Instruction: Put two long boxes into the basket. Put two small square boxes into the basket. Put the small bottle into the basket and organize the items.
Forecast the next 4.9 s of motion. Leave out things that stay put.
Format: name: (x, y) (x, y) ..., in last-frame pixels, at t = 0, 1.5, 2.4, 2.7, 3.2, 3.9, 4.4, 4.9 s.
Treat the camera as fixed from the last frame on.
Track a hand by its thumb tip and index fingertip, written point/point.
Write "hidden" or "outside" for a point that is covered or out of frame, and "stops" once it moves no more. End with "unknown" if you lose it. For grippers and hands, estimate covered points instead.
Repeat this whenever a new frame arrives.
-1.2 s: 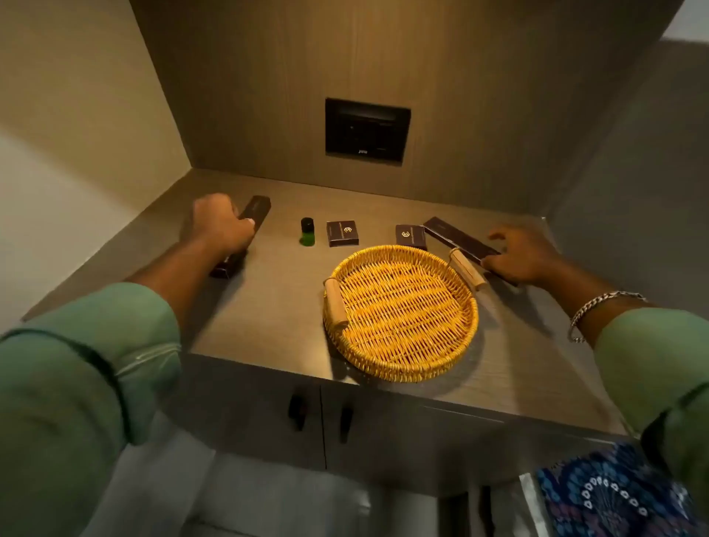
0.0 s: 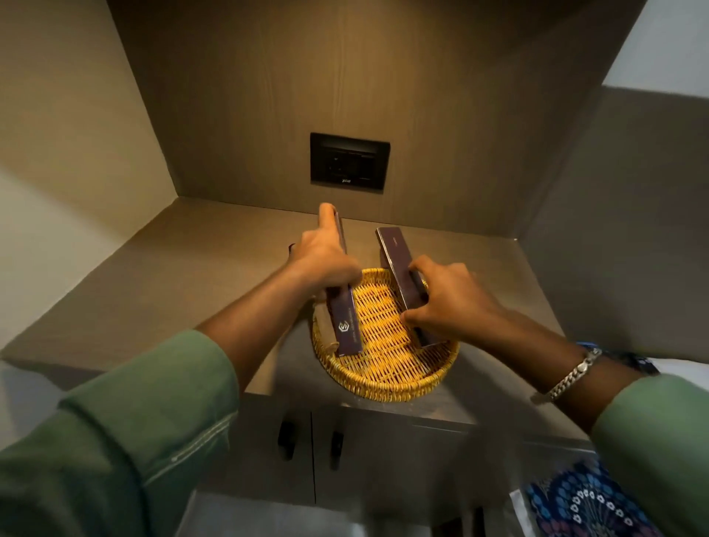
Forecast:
long dark brown box: (340, 290) (346, 306) stops
small square brown box: hidden (340, 242) (392, 304) (393, 313) (396, 325) (386, 308) stops
small square brown box: hidden hidden (411, 321) (407, 338) (416, 351) (412, 338) stops
small green bottle with black cap: (296, 256) (296, 256) (296, 256) (296, 256) (296, 256) (295, 255) (330, 214) (370, 294)
left hand: (357, 279)/(341, 216) (341, 261)/(338, 241) (390, 323)/(379, 298) (394, 327)/(378, 302) (396, 331)/(381, 309) (292, 260)/(304, 234) (334, 219)/(331, 206) (379, 297)/(374, 284)
right hand: (400, 318)/(407, 270) (374, 255)/(391, 249) (381, 339)/(410, 307) (377, 349)/(402, 328) (378, 363)/(413, 344) (448, 291)/(452, 281) stops

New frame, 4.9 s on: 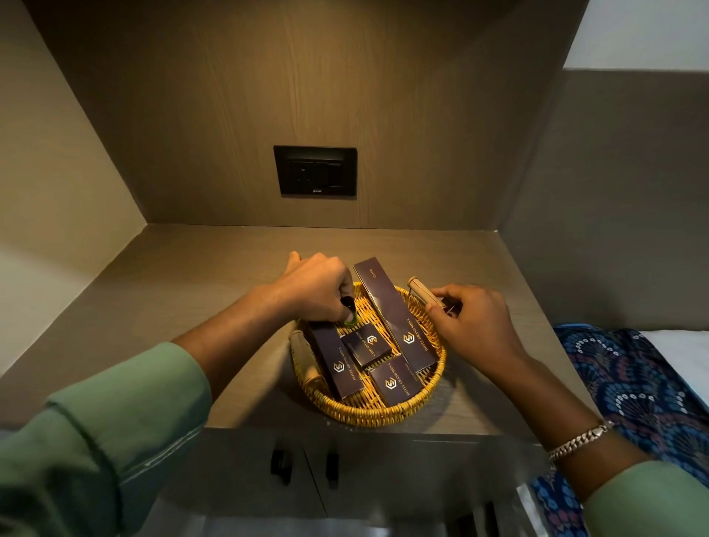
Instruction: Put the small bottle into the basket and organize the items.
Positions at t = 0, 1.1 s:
small green bottle with black cap: (348, 310) (321, 305)
round yellow wicker basket: (369, 353) (334, 344)
left hand: (357, 312)/(351, 299) (262, 336)/(265, 334)
right hand: (430, 303)/(430, 288) (396, 298)/(396, 305)

